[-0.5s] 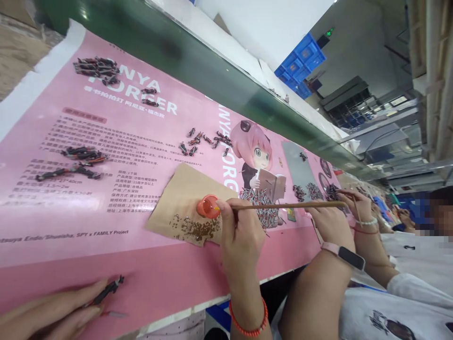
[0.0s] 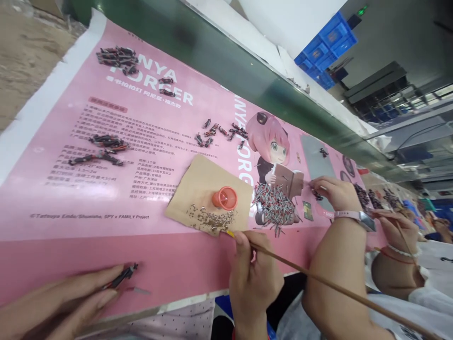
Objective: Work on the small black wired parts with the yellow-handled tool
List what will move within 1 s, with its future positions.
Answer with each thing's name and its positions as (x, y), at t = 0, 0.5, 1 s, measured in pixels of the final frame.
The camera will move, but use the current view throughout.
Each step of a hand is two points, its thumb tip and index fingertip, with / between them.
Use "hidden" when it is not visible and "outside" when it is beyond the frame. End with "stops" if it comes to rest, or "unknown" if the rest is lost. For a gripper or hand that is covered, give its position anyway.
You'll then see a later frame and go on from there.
yellow-handled tool with long wooden shaft: (322, 280) (145, 308) (135, 305)
small black wired part: (124, 276) (128, 278) (133, 280)
right hand: (306, 177)/(318, 183) (177, 282)/(178, 284) (156, 284)/outside

